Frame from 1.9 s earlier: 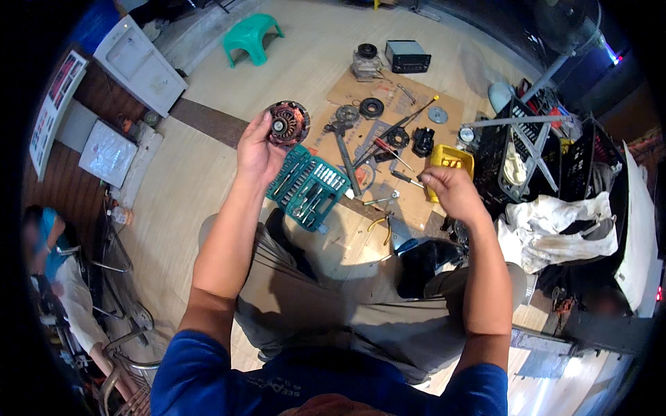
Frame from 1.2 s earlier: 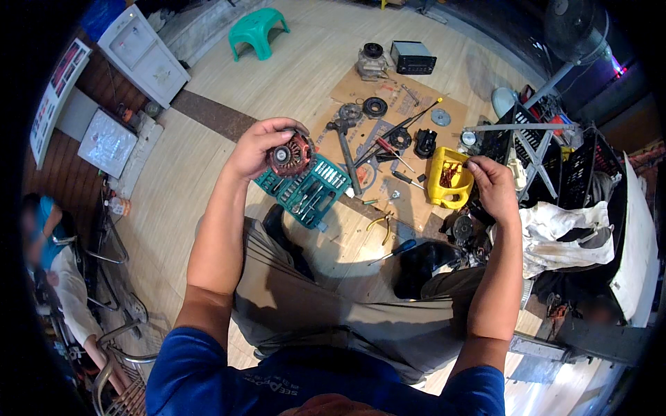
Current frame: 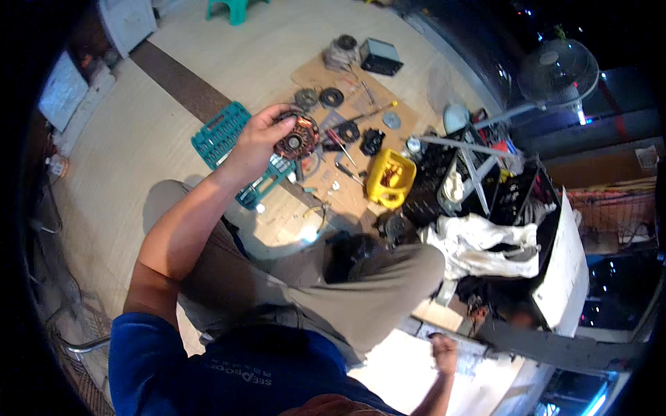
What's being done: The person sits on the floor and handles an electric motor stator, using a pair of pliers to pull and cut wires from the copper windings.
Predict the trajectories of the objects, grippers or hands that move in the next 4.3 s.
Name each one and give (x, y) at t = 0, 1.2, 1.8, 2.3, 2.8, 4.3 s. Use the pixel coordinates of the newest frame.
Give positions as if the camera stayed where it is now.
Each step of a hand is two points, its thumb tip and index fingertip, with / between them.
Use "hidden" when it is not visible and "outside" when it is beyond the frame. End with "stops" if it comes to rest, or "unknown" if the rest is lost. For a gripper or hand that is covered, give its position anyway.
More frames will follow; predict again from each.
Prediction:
round motor stator with copper windings: (296, 136) (322, 229) (324, 192) (316, 219) (318, 175) (330, 214)
thin copper wire strand: hidden hidden (340, 256) (377, 232) (363, 258) (354, 227)
left hand: (294, 119)/(303, 116) (333, 215)/(338, 213) (324, 174)/(333, 174) (330, 203)/(340, 204) (312, 156)/(324, 154) (331, 223)/(341, 198)
right hand: (434, 339)/(430, 343) (360, 237)/(359, 237) (343, 270)/(342, 267) (414, 248)/(412, 250) (407, 336)/(401, 344) (362, 223)/(368, 226)

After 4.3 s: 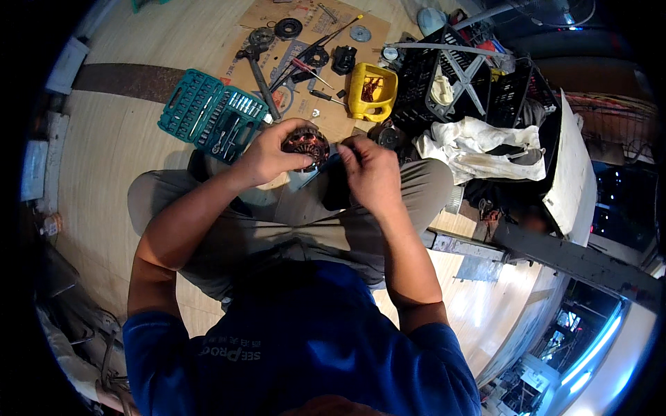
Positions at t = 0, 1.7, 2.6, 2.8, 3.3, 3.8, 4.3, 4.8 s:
round motor stator with copper windings: (305, 149) (288, 122) (302, 135) (301, 142) (302, 144) (302, 143) (294, 141) (296, 131)
thin copper wire strand: (333, 156) (379, 180) hidden hidden hidden hidden hidden (364, 178)
left hand: (307, 158)/(313, 129) (277, 126)/(295, 100) (294, 154)/(301, 110) (293, 163)/(302, 117) (303, 165)/(309, 128) (293, 151)/(310, 120) (296, 154)/(304, 125) (288, 134)/(303, 108)
right hand: (341, 150)/(348, 152) (414, 203)/(418, 212) (422, 279)/(427, 266) (446, 221)/(460, 196) (325, 180)/(331, 172) (343, 185)/(344, 182) (362, 198)/(364, 194) (399, 202)/(401, 204)

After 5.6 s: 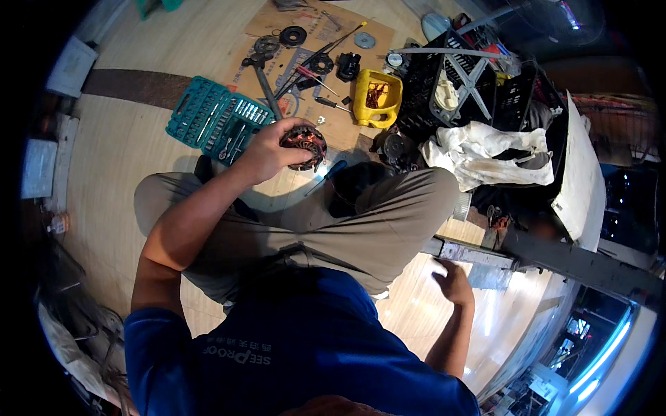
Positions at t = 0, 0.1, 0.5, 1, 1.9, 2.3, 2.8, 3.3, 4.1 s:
round motor stator with copper windings: (303, 148) (299, 149) (302, 152) (291, 161) (285, 161) (264, 114) (293, 130) (290, 134) (296, 159)
thin copper wire strand: hidden hidden hidden (328, 161) (355, 165) (384, 200) (366, 202) (357, 186) (331, 145)
left hand: (309, 157)/(310, 129) (307, 156)/(309, 131) (308, 159)/(313, 132) (295, 161)/(308, 142) (281, 164)/(302, 142) (258, 101)/(269, 94) (290, 130)/(291, 106) (293, 142)/(289, 112) (294, 163)/(306, 137)
right hand: (434, 272)/(436, 261) (446, 243)/(449, 224) (323, 174)/(335, 156) (338, 166)/(339, 168) (396, 170)/(396, 175) (418, 238)/(415, 247) (440, 244)/(442, 239) (312, 168)/(325, 145) (345, 141)/(347, 143)

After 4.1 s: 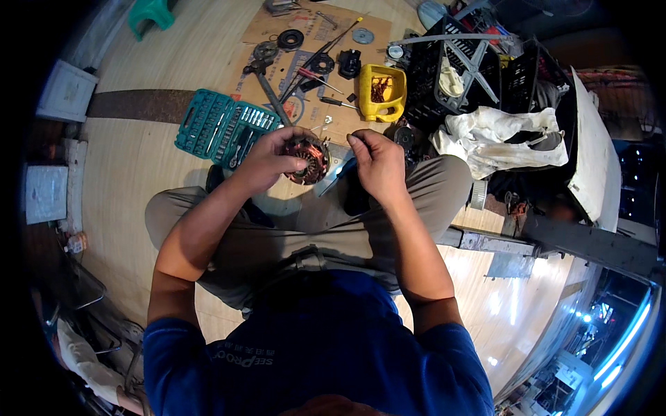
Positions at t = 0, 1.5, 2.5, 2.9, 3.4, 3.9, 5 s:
round motor stator with copper windings: (305, 160) (257, 117) (315, 165) (300, 159) (298, 166) (245, 109) (325, 175)
thin copper wire strand: (339, 144) (410, 209) hidden hidden (339, 164) (401, 229) hidden
left hand: (303, 164)/(314, 138) (240, 111)/(253, 99) (310, 166)/(316, 140) (290, 155)/(298, 134) (291, 174)/(302, 140) (235, 104)/(248, 95) (327, 178)/(328, 154)
right hand: (353, 139)/(356, 140) (432, 227)/(432, 226) (367, 181)/(386, 159) (326, 178)/(334, 173) (346, 175)/(352, 173) (432, 255)/(435, 253) (403, 213)/(413, 194)

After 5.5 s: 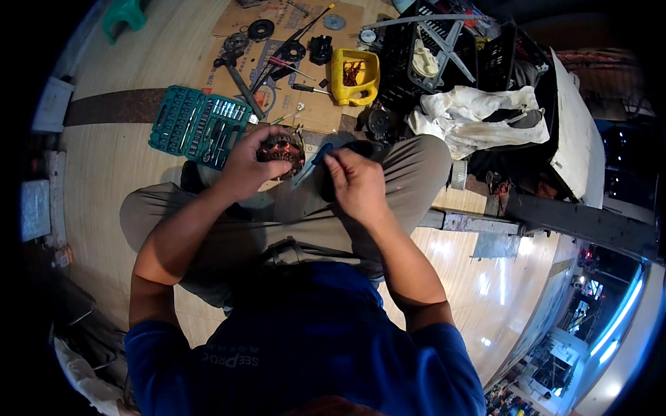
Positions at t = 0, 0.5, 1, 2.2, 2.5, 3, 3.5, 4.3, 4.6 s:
round motor stator with copper windings: (281, 156) (266, 130) (275, 157) (289, 176) (291, 180) (292, 182) (295, 179) (299, 163) (306, 143)
thin copper wire strand: (314, 159) (321, 168) hidden (369, 180) (335, 185) (321, 166) (327, 168) hidden hidden
left hand: (286, 162)/(284, 132) (262, 124)/(265, 106) (279, 168)/(289, 138) (289, 199)/(305, 153) (291, 193)/(305, 152) (291, 188)/(306, 150) (295, 183)/(309, 153) (293, 138)/(302, 138) (284, 128)/(302, 128)
right hand: (328, 160)/(331, 159) (335, 189)/(337, 189) (392, 160)/(393, 159) (439, 187)/(437, 184) (432, 186)/(439, 174) (328, 171)/(328, 168) (335, 169)/(343, 170) (314, 155)/(312, 161) (326, 141)/(319, 140)

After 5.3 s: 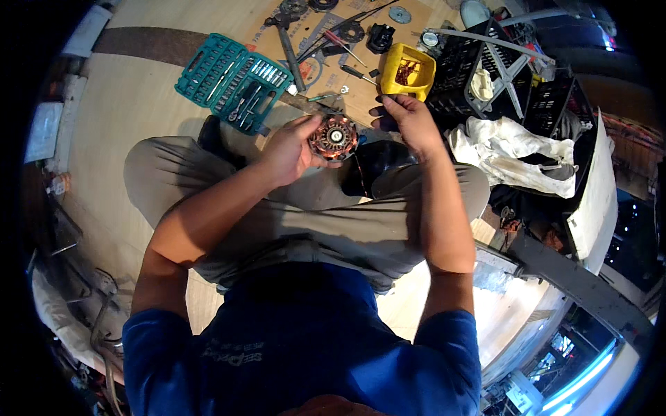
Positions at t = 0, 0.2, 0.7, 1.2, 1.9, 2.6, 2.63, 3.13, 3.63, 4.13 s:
round motor stator with copper windings: (334, 137) (325, 134) (326, 131) (322, 130) (323, 129) (326, 133) (326, 133) (334, 135) stops
left hand: (320, 117)/(335, 119) (298, 105)/(328, 111) (292, 102)/(327, 108) (293, 105)/(324, 109) (302, 111)/(324, 111) (307, 114)/(320, 108) (307, 114)/(320, 107) (306, 109)/(334, 114) (301, 105)/(339, 117) (300, 103)/(340, 117)
right hand: (380, 98)/(373, 105) (364, 111)/(359, 122) (352, 156)/(352, 158) (350, 157)/(352, 158) (350, 160)/(354, 162) (353, 162)/(356, 157) (353, 161)/(355, 156) (356, 137)/(356, 127) stops

